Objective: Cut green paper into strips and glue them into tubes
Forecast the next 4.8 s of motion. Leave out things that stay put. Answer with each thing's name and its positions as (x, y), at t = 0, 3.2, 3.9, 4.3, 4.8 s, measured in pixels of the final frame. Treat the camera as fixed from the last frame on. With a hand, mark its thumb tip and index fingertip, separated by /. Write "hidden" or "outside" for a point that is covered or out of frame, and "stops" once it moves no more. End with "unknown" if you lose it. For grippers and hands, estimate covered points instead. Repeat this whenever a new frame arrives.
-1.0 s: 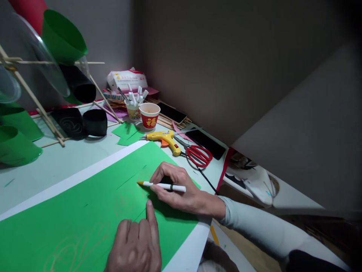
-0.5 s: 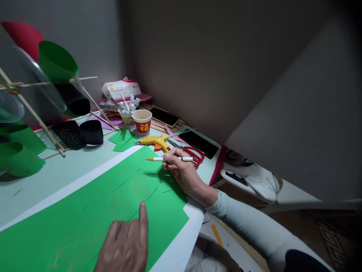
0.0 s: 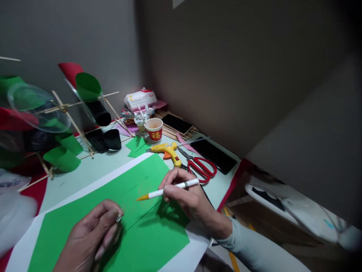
left hand: (120, 204)/(120, 216) (121, 217)/(123, 207) (77, 226)/(77, 228) (76, 225)/(75, 233) (80, 221)/(77, 226)
right hand: (161, 189)/(166, 191) (141, 106)/(139, 100) (150, 183)/(147, 182) (152, 186)/(148, 184) (150, 181)/(143, 179)

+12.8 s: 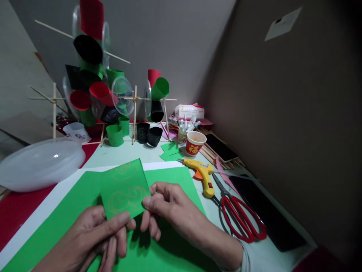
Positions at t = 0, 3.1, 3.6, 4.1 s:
green paper strip with yellow drawings: (124, 192) hidden (85, 203) (16, 181)
red-handled scissors: (232, 206) (232, 206) (225, 202) (253, 225)
right hand: (138, 197)/(147, 201) (175, 161)/(172, 166) (241, 222)/(238, 220) (250, 251)/(226, 195)

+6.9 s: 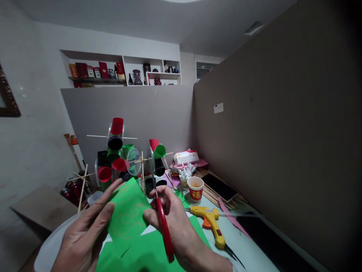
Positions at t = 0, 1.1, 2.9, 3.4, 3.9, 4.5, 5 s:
red-handled scissors: (161, 215) (160, 218) (177, 232) (177, 236) (178, 234) (177, 235) (176, 236)
right hand: (134, 214)/(152, 198) (140, 216)/(152, 198) (155, 251)/(166, 240) (157, 262)/(167, 243) (155, 253)/(171, 243) (157, 248)/(176, 248) (162, 243)/(177, 249)

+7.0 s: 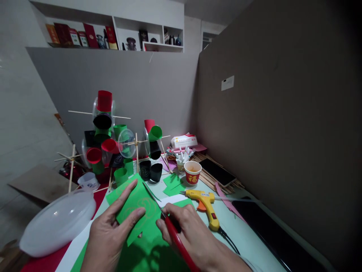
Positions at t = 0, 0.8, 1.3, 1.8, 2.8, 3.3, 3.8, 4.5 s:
green paper strip with yellow drawings: (134, 207) (138, 208) (141, 210) (141, 211) (143, 213) stops
left hand: (144, 203)/(132, 182) (150, 204)/(136, 184) (151, 205)/(138, 186) unknown
right hand: (157, 222)/(167, 231) (161, 224)/(167, 230) (164, 228)/(165, 224) (167, 230)/(164, 218) (162, 241)/(164, 220) (165, 240)/(167, 219) (163, 234)/(161, 215) (170, 234)/(166, 217)

